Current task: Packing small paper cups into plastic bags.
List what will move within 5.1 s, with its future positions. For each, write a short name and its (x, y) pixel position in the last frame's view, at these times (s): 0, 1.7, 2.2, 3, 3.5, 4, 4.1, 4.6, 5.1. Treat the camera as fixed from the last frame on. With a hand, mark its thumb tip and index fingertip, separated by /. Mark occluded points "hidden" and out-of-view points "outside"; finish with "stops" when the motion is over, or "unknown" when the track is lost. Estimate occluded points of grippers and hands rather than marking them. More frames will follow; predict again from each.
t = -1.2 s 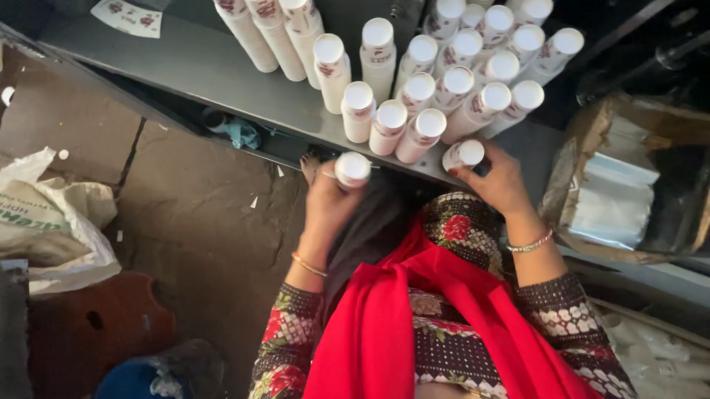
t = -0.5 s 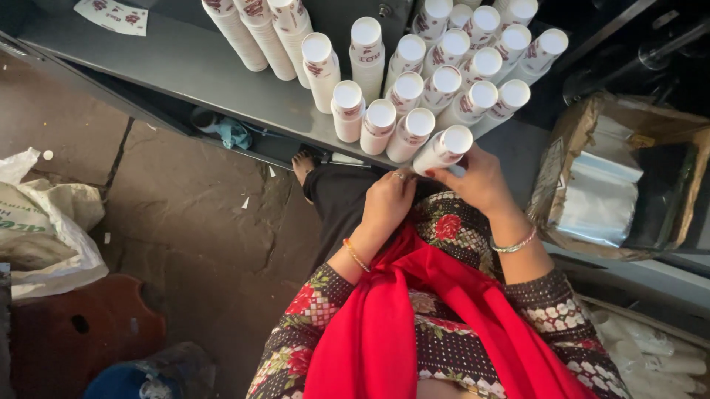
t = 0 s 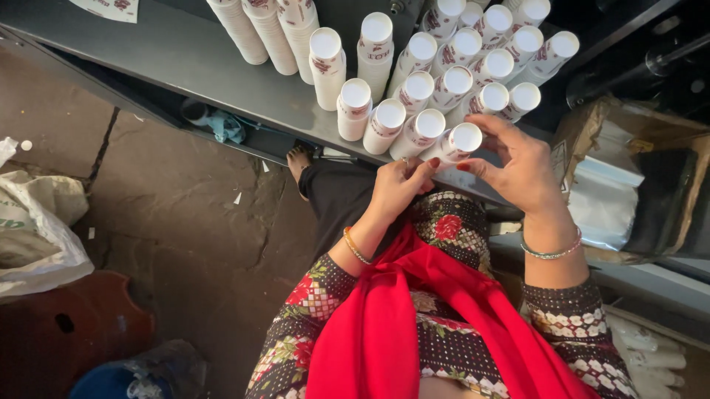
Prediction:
stack of white paper cups: (450, 149) (475, 161) stops
clear plastic bag: hidden hidden hidden hidden hidden (618, 195) (663, 202) (571, 297) (461, 262)
left hand: (434, 162)/(431, 175) (423, 293)/(424, 288) (373, 316)/(361, 312) (393, 236)/(382, 205) (393, 255)/(388, 248) (402, 249)/(393, 241) (397, 251)/(387, 244) (452, 226)/(450, 233) (434, 217)/(418, 232)

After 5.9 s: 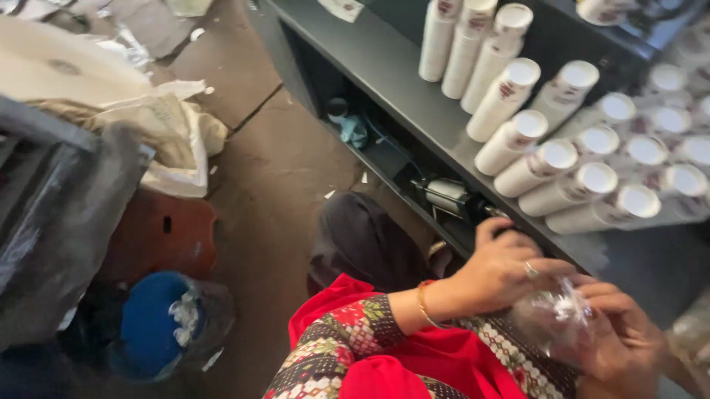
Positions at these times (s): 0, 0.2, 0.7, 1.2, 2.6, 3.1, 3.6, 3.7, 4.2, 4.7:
stack of white paper cups: (666, 191) (666, 191) (666, 191) (666, 191) (666, 191) (666, 191) (666, 191) (666, 191) (591, 189) (605, 172)
clear plastic bag: (560, 319) (577, 327) (591, 343) outside hidden hidden hidden hidden hidden hidden
clear plastic bag: hidden hidden hidden hidden hidden outside (624, 288) (599, 269) (541, 305) (577, 295)
left hand: (545, 283)/(567, 271) (539, 279)/(540, 285) (547, 284)/(537, 288) (571, 198)/(579, 198) (683, 393)/outside (620, 342)/(650, 365) (615, 258)/(619, 237) (573, 233)/(569, 236) (535, 287)/(540, 282) (556, 257)/(575, 249)
right hand: (581, 301)/(582, 298) (600, 277)/(583, 296) (556, 282)/(561, 287) (657, 190)/(662, 189) outside outside (655, 300)/(644, 291) (633, 274)/(626, 266) (600, 190)/(632, 179) (590, 287)/(586, 285)

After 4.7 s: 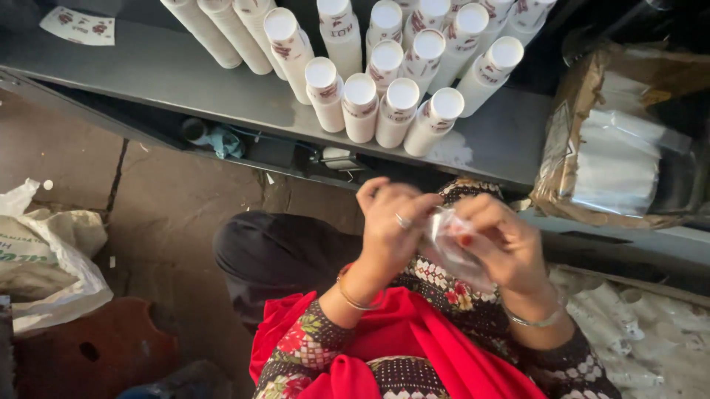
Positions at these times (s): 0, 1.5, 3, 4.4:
stack of white paper cups: (434, 122) (436, 249) hidden hidden
clear plastic bag: (457, 244) (438, 253) hidden hidden
clear plastic bag: hidden hidden (620, 130) (448, 262)
left hand: (431, 215)/(440, 203) (419, 164)/(420, 158) (454, 187)/(458, 187) (423, 230)/(440, 210)
right hand: (463, 233)/(461, 231) (426, 191)/(431, 187) (646, 144)/(643, 134) (435, 240)/(419, 211)

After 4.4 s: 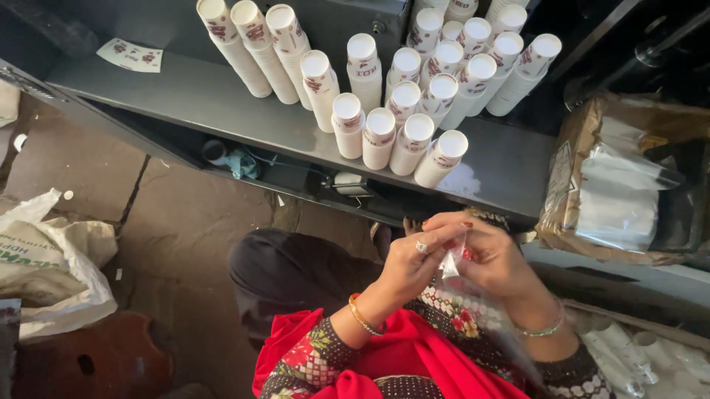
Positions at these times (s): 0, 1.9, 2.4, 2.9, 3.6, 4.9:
stack of white paper cups: (440, 158) (440, 158) (437, 155) (446, 155) (446, 155) (480, 286)
clear plastic bag: (466, 279) (425, 254) (431, 254) (458, 263) (494, 278) (477, 291)
left hand: (440, 247)/(458, 228) (407, 214)/(411, 207) (419, 227)/(423, 217) (429, 244)/(449, 226) (459, 245)/(452, 244) (490, 272)/(495, 243)

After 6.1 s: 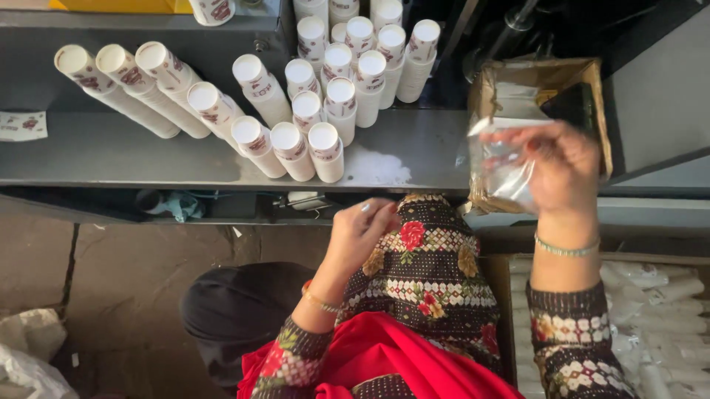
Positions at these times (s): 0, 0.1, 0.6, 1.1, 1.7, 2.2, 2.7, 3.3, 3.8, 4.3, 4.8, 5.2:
stack of white paper cups: (389, 64) (389, 64) (389, 64) (387, 72) (366, 165) (360, 162) (360, 162) (360, 162) (370, 244) (426, 289) hidden hidden
clear plastic bag: (505, 166) (471, 196) (427, 302) (419, 293) (420, 292) (378, 262) (443, 292) (440, 188) (374, 262) (423, 295) hidden hidden
left hand: (389, 209)/(394, 208) (404, 203)/(402, 192) (389, 226)/(382, 237) (402, 244)/(400, 244) (398, 249)/(397, 246) (366, 254)/(371, 233) (362, 248)/(366, 265) (340, 188)/(345, 179) (349, 204)/(350, 200) (418, 272)/(414, 250) (388, 235)/(393, 240) (367, 240)/(373, 244)
right hand: (526, 139)/(515, 138) (503, 172)/(491, 172) (429, 69)/(433, 68) (384, 59)/(388, 44) (369, 163)/(383, 152) (377, 267)/(369, 251) (382, 259)/(386, 260) (377, 134)/(379, 131) (363, 192)/(364, 189) (433, 254)/(440, 240) (581, 196)/(589, 197) (519, 117)/(520, 118)

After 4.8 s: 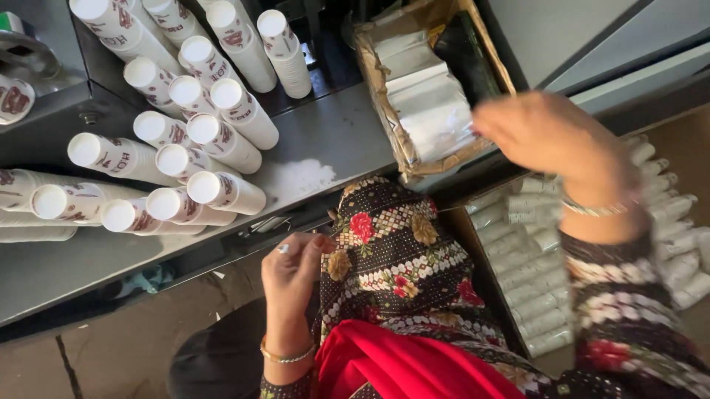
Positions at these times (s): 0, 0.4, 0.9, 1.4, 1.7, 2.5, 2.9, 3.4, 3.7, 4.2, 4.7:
clear plastic bag: hidden hidden (397, 164) (370, 225) (359, 220) (328, 256) (319, 270) (296, 280) (302, 285) (291, 254) (291, 241)
left hand: (317, 241)/(325, 243) (300, 254)/(308, 255) (331, 226)/(328, 218) (356, 232)/(367, 229) (362, 248)/(368, 236) (302, 251)/(314, 241) (265, 262)/(262, 255) (265, 276)/(281, 252) (284, 273)/(285, 263) (269, 282)/(268, 272) (247, 265)/(248, 252)
right hand: (478, 131)/(488, 128) (406, 70)/(409, 70) (428, 140)/(414, 137) (380, 206)/(374, 204) (375, 195)/(369, 189) (354, 236)/(350, 234) (354, 265)/(340, 264) (320, 272)/(321, 265) (324, 274)/(326, 269) (320, 237)/(321, 233) (327, 200)/(321, 198)

